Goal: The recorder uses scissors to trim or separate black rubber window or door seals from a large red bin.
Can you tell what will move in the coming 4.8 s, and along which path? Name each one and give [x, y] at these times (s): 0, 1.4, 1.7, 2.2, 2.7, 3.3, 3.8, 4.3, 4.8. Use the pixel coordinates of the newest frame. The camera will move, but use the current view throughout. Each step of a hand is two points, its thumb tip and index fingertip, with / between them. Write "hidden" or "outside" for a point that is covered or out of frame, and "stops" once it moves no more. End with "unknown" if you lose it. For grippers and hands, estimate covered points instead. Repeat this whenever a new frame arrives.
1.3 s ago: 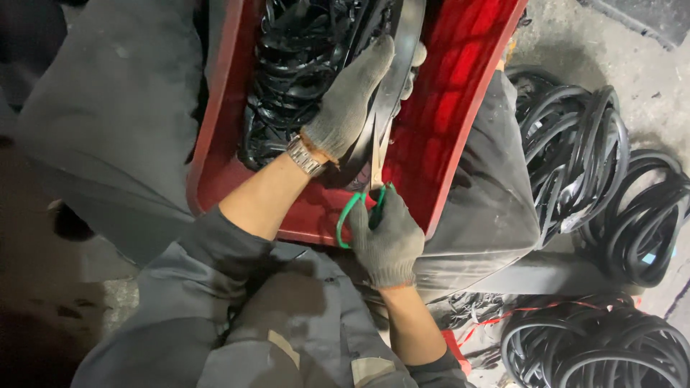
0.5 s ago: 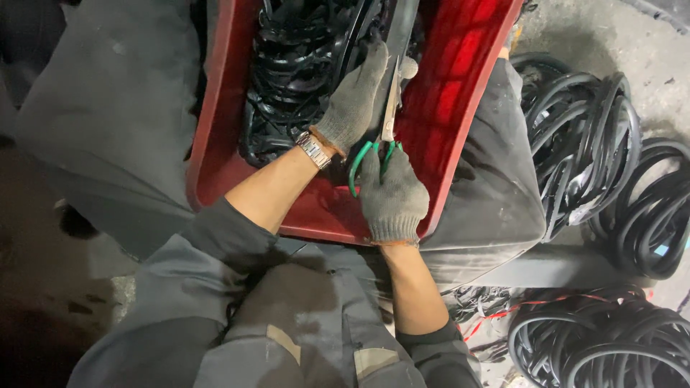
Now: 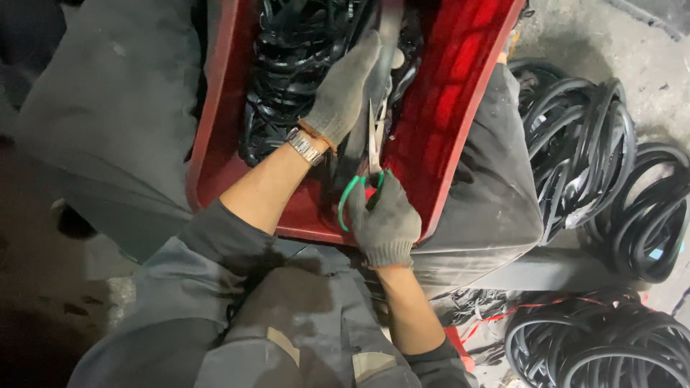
green-handled scissors: [374, 167] [377, 170] [373, 176] [370, 145] [387, 136] [362, 155] [371, 130] [371, 148] [364, 145]
black rubber ring seal: [369, 92] [367, 89] [376, 77] [371, 65] [375, 76] [362, 74] [368, 68] [361, 81] [364, 70]
left hand: [370, 44]/[393, 48] [363, 20]/[396, 42] [375, 32]/[409, 39] [370, 38]/[396, 38] [372, 53]/[393, 54] [358, 32]/[386, 41] [366, 39]/[390, 57] [363, 35]/[384, 44] [364, 35]/[387, 57]
right hand: [358, 182]/[379, 177] [358, 190]/[381, 180] [350, 195]/[378, 180] [351, 163]/[370, 166] [376, 149]/[385, 162] [347, 173]/[366, 172] [356, 154]/[370, 150] [359, 165]/[374, 172] [347, 165]/[367, 162]

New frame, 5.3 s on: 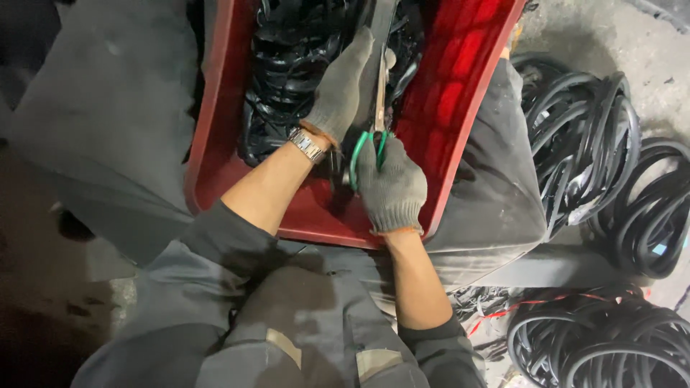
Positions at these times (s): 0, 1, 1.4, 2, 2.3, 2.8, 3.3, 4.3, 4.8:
green-handled scissors: [378, 125] [372, 103] [389, 115] [382, 156] [374, 146] [378, 121] [386, 115] [381, 128] [389, 138]
black rubber ring seal: [367, 86] [362, 79] [368, 85] [376, 72] [378, 66] [382, 61] [383, 62] [380, 64] [378, 76]
left hand: [364, 37]/[386, 63] [362, 19]/[388, 31] [365, 22]/[394, 23] [371, 39]/[393, 37] [369, 46]/[376, 22] [371, 48]/[388, 36] [375, 45]/[404, 49] [373, 43]/[391, 35] [373, 47]/[396, 39]
right hand: [365, 149]/[377, 145] [352, 123]/[372, 133] [381, 133]/[385, 147] [368, 174]/[381, 171] [357, 164]/[375, 164] [356, 139]/[378, 144] [367, 138]/[381, 142] [362, 146]/[379, 152] [372, 158]/[383, 157]

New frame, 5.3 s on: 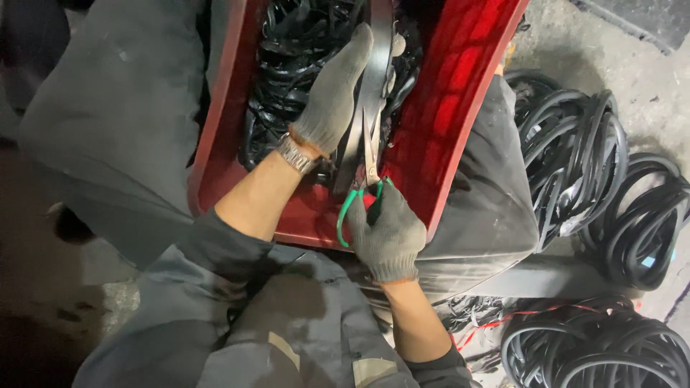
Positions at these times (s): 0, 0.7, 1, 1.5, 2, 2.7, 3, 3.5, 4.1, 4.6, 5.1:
green-handled scissors: [370, 177] [378, 159] [380, 152] [387, 149] [371, 189] [362, 188] [371, 170] [381, 155] [369, 178] [377, 153] [389, 157]
black rubber ring seal: [369, 86] [380, 78] [381, 79] [376, 87] [360, 92] [365, 82] [373, 78] [378, 77] [366, 93] stops
left hand: [360, 35]/[398, 50] [379, 67]/[402, 70] [376, 65]/[395, 63] [375, 63]/[400, 64] [357, 34]/[400, 54] [363, 46]/[396, 51] [370, 53]/[400, 55] [379, 61]/[406, 66] [364, 42]/[397, 59] [371, 54]/[396, 72] [369, 48]/[404, 68]
right hand: [354, 195]/[374, 189] [358, 176]/[383, 171] [362, 168]/[378, 170] [372, 169]/[385, 170] [354, 212]/[373, 196] [346, 209]/[369, 197] [353, 187]/[373, 178] [366, 171]/[381, 172] [355, 197]/[373, 193] [359, 175]/[374, 171] [373, 171]/[381, 165]

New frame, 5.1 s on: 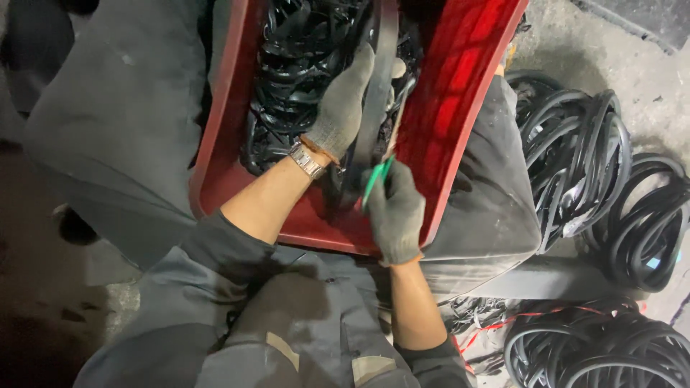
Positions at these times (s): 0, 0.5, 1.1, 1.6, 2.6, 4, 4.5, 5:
green-handled scissors: [387, 158] [412, 152] [435, 148] [640, 231] [614, 216] [603, 254] [594, 246] [567, 240]
black rubber ring seal: [369, 99] [379, 102] [386, 98] [488, 125] [468, 123] [474, 180] [472, 168] [432, 140]
left hand: [367, 51]/[402, 71] [404, 98]/[405, 89] [335, 33]/[329, 15] [351, 42]/[339, 27] [333, 22]/[350, 86] [361, 109]/[340, 104] [387, 124]/[377, 111] [384, 69]/[371, 54]
right hand: [372, 173]/[380, 166] [384, 170]/[404, 156] [404, 164]/[429, 154] [572, 225]/[565, 208] [516, 245]/[510, 229] [514, 216]/[505, 202] [529, 228]/[520, 211] [546, 239]/[534, 219]

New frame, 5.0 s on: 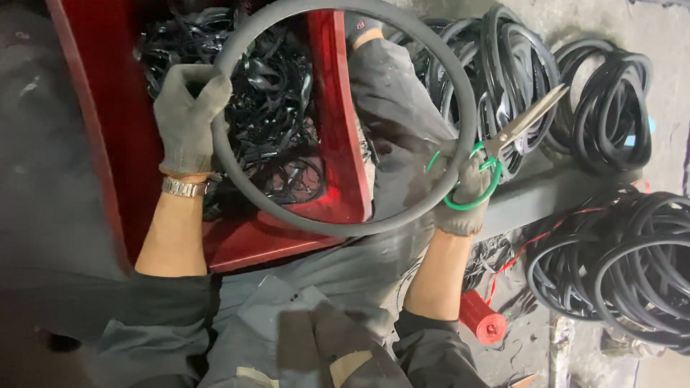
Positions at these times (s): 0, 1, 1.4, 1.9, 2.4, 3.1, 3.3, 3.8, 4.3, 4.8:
green-handled scissors: [492, 149] [398, 156] [663, 162] [594, 203] [528, 128] [509, 114] [563, 113] outside outside [300, 101]
black rubber ring seal: [345, 116] [288, 124] [530, 133] [574, 111] stops
black rubber ring seal with ragged edges: hidden hidden hidden [521, 103] [521, 103] [516, 90] [518, 88] outside [560, 53] [241, 143]
left hand: [223, 79]/[215, 72] [198, 100]/[192, 93] [184, 95]/[216, 99] [211, 105]/[230, 110] [279, 136]/[273, 131] [288, 152]/[280, 148] [289, 154]/[279, 150] [284, 151]/[273, 141] [268, 132]/[268, 126] [202, 73]/[246, 79]
right hand: [470, 157]/[457, 144] [385, 165]/[405, 174] [686, 174]/[660, 148] [592, 207]/[581, 209] [514, 132]/[518, 141] [498, 121]/[509, 129] [550, 124]/[556, 128] outside [636, 106]/[613, 110] [287, 126]/[283, 125]

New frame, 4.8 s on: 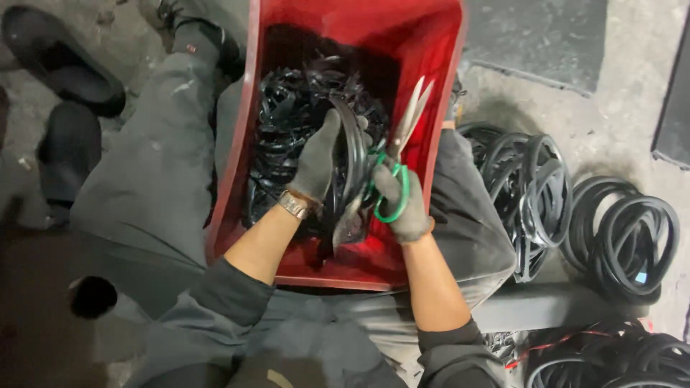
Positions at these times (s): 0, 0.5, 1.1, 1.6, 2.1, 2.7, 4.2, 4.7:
green-handled scissors: [395, 154] [396, 162] [366, 186] [360, 238] [378, 168] [353, 271] [370, 187] [386, 268]
black rubber ring seal with ragged edges: [345, 172] [340, 166] [338, 161] [327, 141] [339, 150] [315, 140] [341, 129] [293, 116]
left hand: [332, 111]/[361, 125] [343, 117]/[362, 126] [356, 131]/[371, 138] [316, 72]/[340, 85] [350, 107]/[367, 109] [301, 77]/[333, 87] [372, 121]/[381, 154] [258, 62]/[286, 79]
right hand: [379, 170]/[371, 168] [372, 167]/[369, 170] [356, 186]/[367, 186] [339, 236]/[354, 244] [360, 172]/[382, 179] [355, 272]/[360, 270] [361, 183]/[378, 195] [366, 278]/[374, 274]

